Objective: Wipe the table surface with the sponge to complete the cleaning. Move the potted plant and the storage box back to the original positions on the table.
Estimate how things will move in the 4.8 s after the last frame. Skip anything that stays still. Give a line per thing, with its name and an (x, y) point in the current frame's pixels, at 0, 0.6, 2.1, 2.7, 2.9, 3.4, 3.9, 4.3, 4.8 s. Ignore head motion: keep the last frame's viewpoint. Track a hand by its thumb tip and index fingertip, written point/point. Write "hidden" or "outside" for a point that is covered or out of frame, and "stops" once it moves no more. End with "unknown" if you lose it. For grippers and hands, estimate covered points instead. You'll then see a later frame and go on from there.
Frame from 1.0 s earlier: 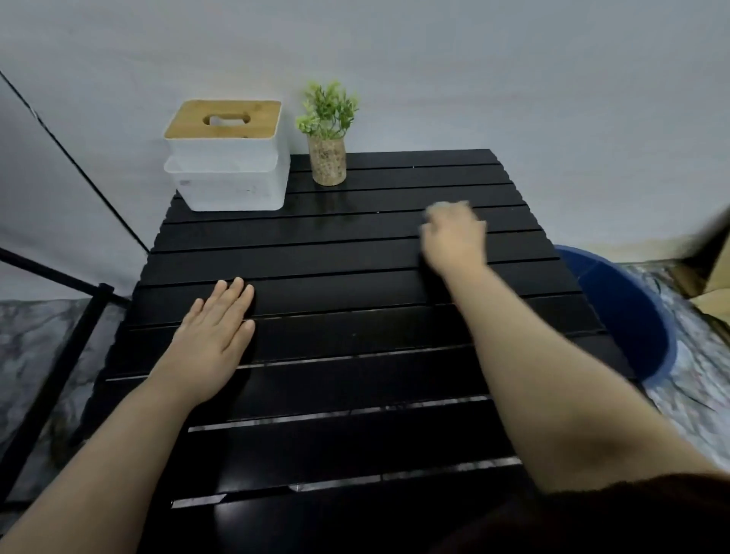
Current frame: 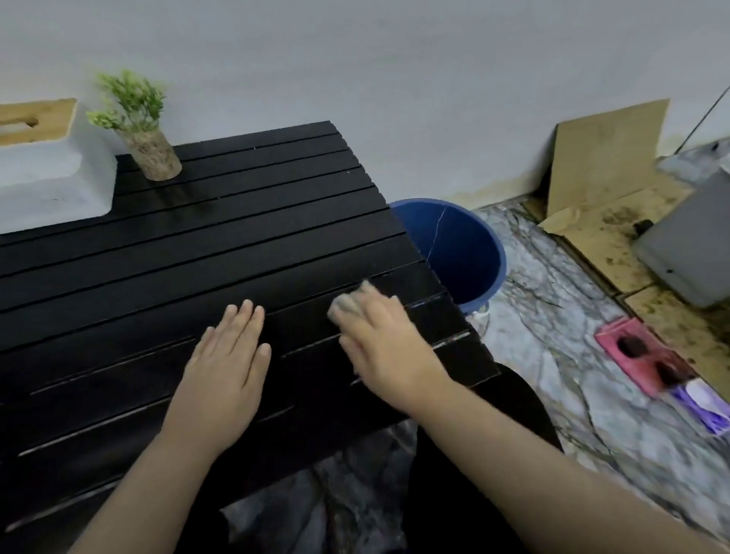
small grey sponge: (348, 306) (319, 290) (263, 220) (416, 285) (373, 333) (407, 320) (418, 298) hidden hidden
small green potted plant: (145, 134) (145, 134) (145, 134) (145, 134) (145, 134) (145, 134) (145, 134) (144, 135) (249, 108)
left hand: (264, 345)/(257, 303) (221, 276)/(210, 244) (181, 219)/(177, 196) (294, 358)/(282, 317) (314, 365)/(299, 322) (305, 356)/(294, 318) (103, 216)/(87, 189) (67, 149)/(44, 117) (71, 150)/(46, 121)
right hand: (344, 335)/(333, 309) (322, 314)/(308, 298) (260, 246)/(253, 235) (413, 291)/(409, 269) (367, 372)/(359, 331) (392, 345)/(391, 307) (185, 214)/(189, 196) (126, 141)/(168, 116) (234, 112)/(249, 109)

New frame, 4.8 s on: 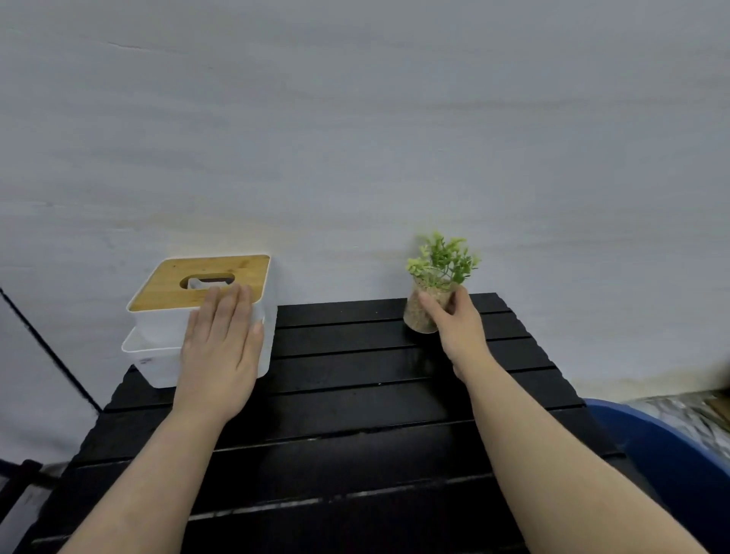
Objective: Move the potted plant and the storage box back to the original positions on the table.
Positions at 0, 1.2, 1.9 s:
small green potted plant: (435, 288) (481, 280) (481, 280)
white storage box with wooden lid: (203, 319) (222, 319) (402, 306)
left hand: (256, 323)/(242, 287) (176, 307)/(173, 289) (387, 292)/(363, 271)
right hand: (419, 292)/(431, 286) (239, 290)/(251, 278) (459, 272)/(446, 267)

